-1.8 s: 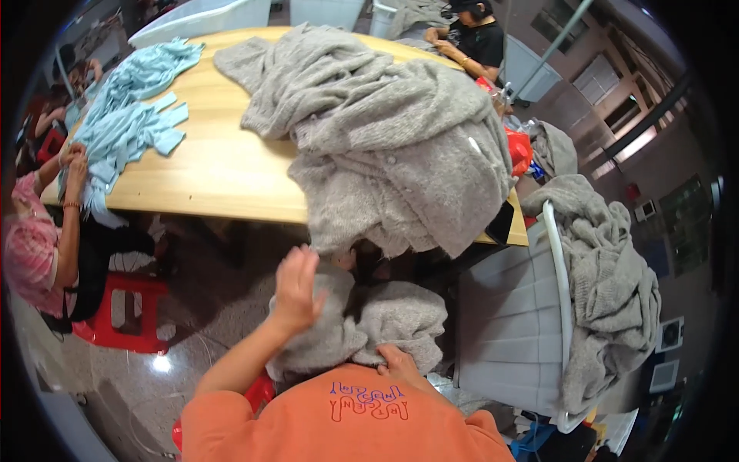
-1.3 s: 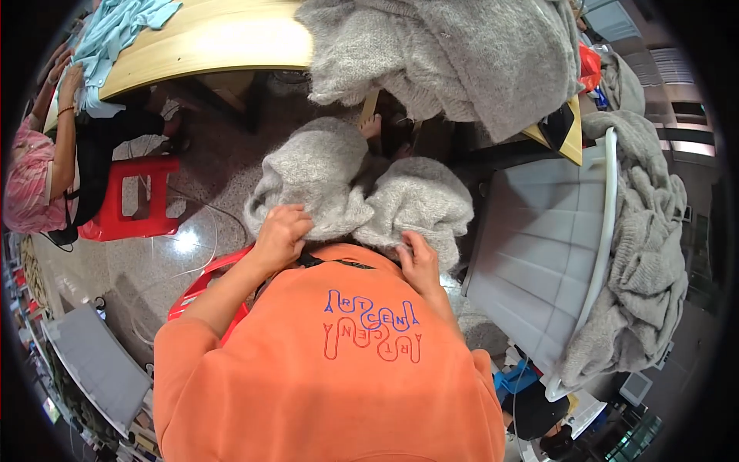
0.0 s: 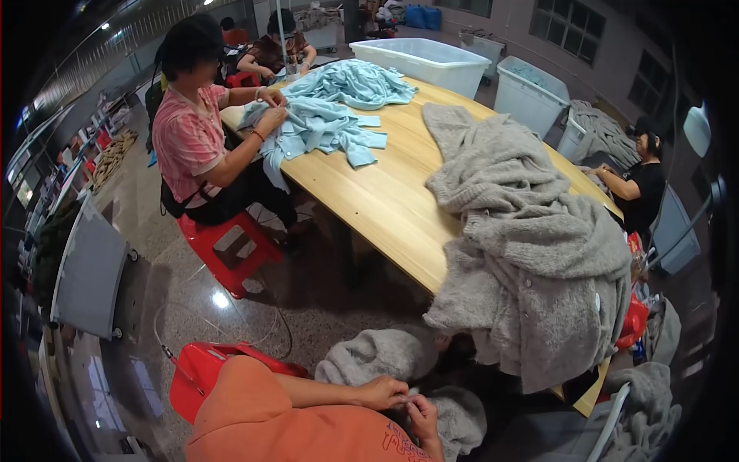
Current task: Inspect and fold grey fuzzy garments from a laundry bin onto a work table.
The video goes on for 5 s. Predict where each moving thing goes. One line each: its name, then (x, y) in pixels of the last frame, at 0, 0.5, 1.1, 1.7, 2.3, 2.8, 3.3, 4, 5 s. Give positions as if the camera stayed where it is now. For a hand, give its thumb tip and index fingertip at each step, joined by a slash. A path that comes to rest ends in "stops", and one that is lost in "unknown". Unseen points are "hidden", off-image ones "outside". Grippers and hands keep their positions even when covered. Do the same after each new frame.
grey fuzzy cardigan: (395, 375) (394, 374) (407, 389) (418, 390) (421, 392) (415, 389) (407, 381) (402, 377) (408, 398)
left hand: (405, 402)/(404, 397) (397, 408)/(399, 404) (405, 390)/(402, 391) (408, 395)/(406, 393) (412, 407)/(409, 409) (412, 408)/(413, 405) (406, 407)/(409, 404) (413, 403)/(411, 402) (338, 402)/(342, 396)
right hand: (407, 404)/(405, 404) (404, 407)/(403, 408) (406, 437)/(415, 427) (446, 435)/(451, 423) (415, 421)/(414, 417) (416, 418)/(415, 411) (412, 412)/(411, 407) (419, 409)/(422, 412) (448, 455)/(464, 443)

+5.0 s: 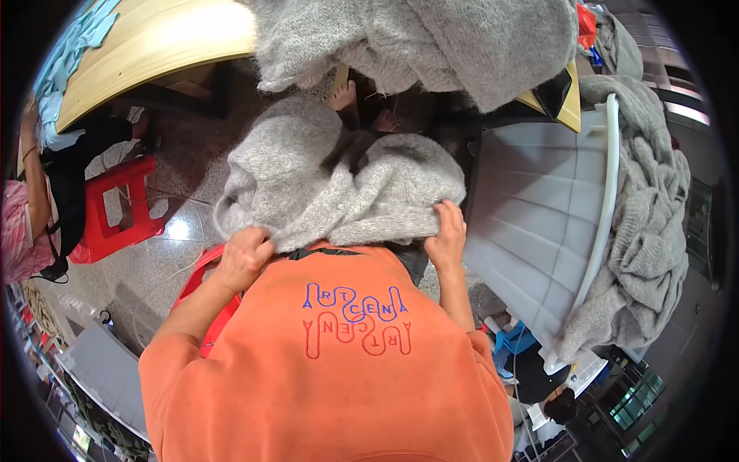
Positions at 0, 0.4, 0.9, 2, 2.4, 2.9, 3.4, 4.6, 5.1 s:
grey fuzzy cardigan: (337, 191) (338, 186) (344, 192) (337, 187) (356, 190) (332, 175) (327, 167) (331, 186) (358, 188)
left hand: (273, 258)/(269, 249) (289, 256)/(291, 243) (290, 269)/(291, 250) (272, 258)/(272, 247) (255, 156)/(257, 136) (225, 208)/(220, 194) (206, 142)/(192, 132) (250, 294)/(257, 288) (387, 168)/(393, 152)
right hand: (437, 227)/(445, 205) (390, 195)/(384, 171) (447, 250)/(449, 243) (412, 199)/(406, 187) (469, 237)/(474, 227) (450, 230)/(450, 217) (461, 210)/(469, 193) (400, 180)/(400, 166) (400, 232)/(403, 229)

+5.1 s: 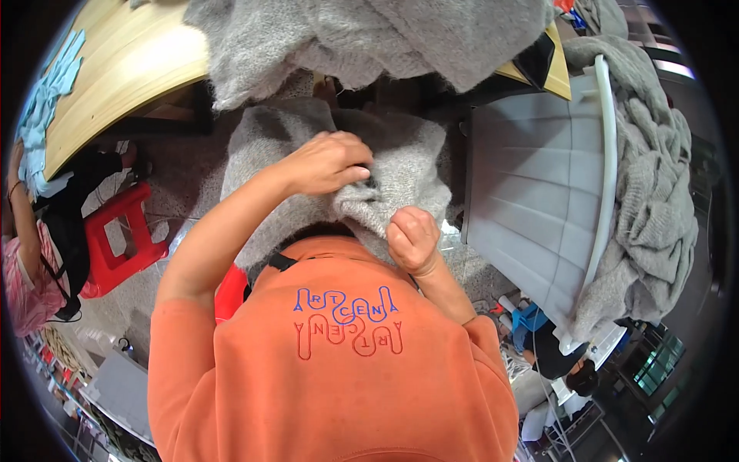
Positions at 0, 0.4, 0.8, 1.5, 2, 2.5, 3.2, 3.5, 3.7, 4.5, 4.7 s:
grey fuzzy cardigan: (352, 185) (345, 175) (331, 129) (370, 136) (341, 151) (635, 130) (670, 179) stops
left hand: (368, 166)/(373, 148) (360, 206)/(357, 202) (379, 54)/(362, 56) (453, 167)/(419, 156) (311, 219)/(310, 170) unknown
right hand: (390, 231)/(393, 228) (398, 216)/(398, 213) (364, 207)/(384, 175) (374, 181)/(407, 146) (324, 249)/(309, 206) (424, 242)/(428, 232) (392, 250)/(393, 238) (391, 249)/(394, 241) (383, 243)/(385, 231) (375, 241)/(377, 228) (374, 240)/(376, 227)

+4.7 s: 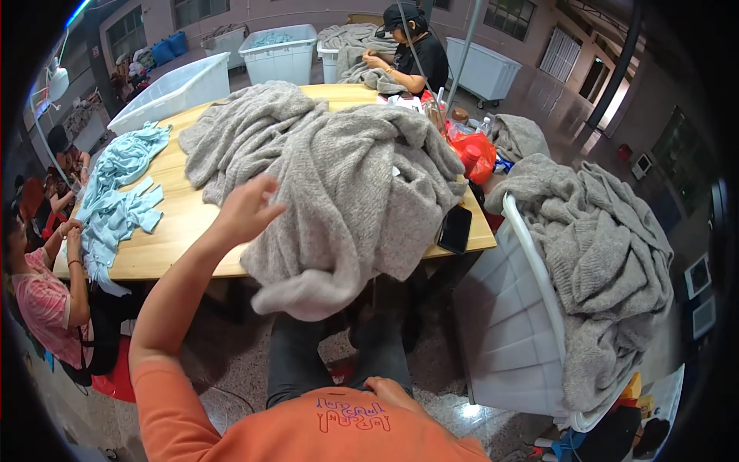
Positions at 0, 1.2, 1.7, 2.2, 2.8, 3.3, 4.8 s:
grey fuzzy cardigan: (329, 196) hidden hidden (259, 281) (335, 365) (328, 362) (317, 353)
right hand: (367, 393)/(369, 386) (372, 393)/(375, 382) (374, 433)/(390, 354) (389, 355)/(397, 329) (429, 386)/(425, 379) (357, 346)/(360, 326) (325, 378)/(325, 380)

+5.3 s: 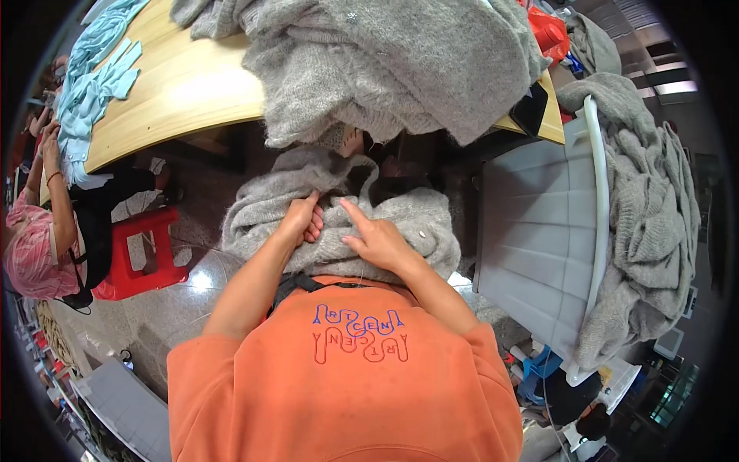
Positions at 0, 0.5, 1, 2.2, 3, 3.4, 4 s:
grey fuzzy cardigan: (337, 219) (332, 211) (331, 206) (337, 207) stops
left hand: (315, 189)/(319, 214) (304, 165)/(290, 161) (358, 223)/(360, 223) (356, 229)/(357, 221) (361, 215)/(361, 217) (357, 216)/(358, 219) (358, 225)/(350, 232)
right hand: (348, 242)/(346, 204) (343, 231)/(340, 203) (364, 234)/(371, 213) (358, 231)/(358, 232) (356, 253)/(346, 246) (368, 236)/(363, 229) (364, 237)/(359, 231)

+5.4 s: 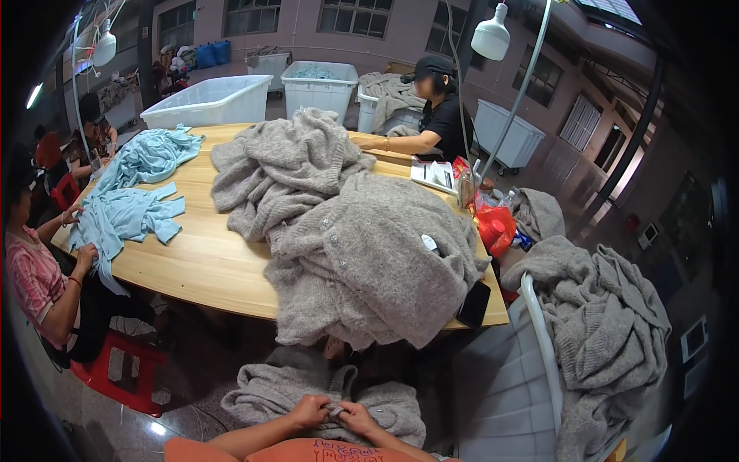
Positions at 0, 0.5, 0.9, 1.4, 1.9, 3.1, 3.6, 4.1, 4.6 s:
right hand: (338, 415)/(332, 410) (338, 414)/(336, 411) (339, 412)/(340, 410) (346, 404)/(343, 397) (358, 403)/(354, 396) (329, 417)/(336, 416) (364, 422)/(370, 417) (354, 427)/(355, 414) (359, 424)/(355, 411)

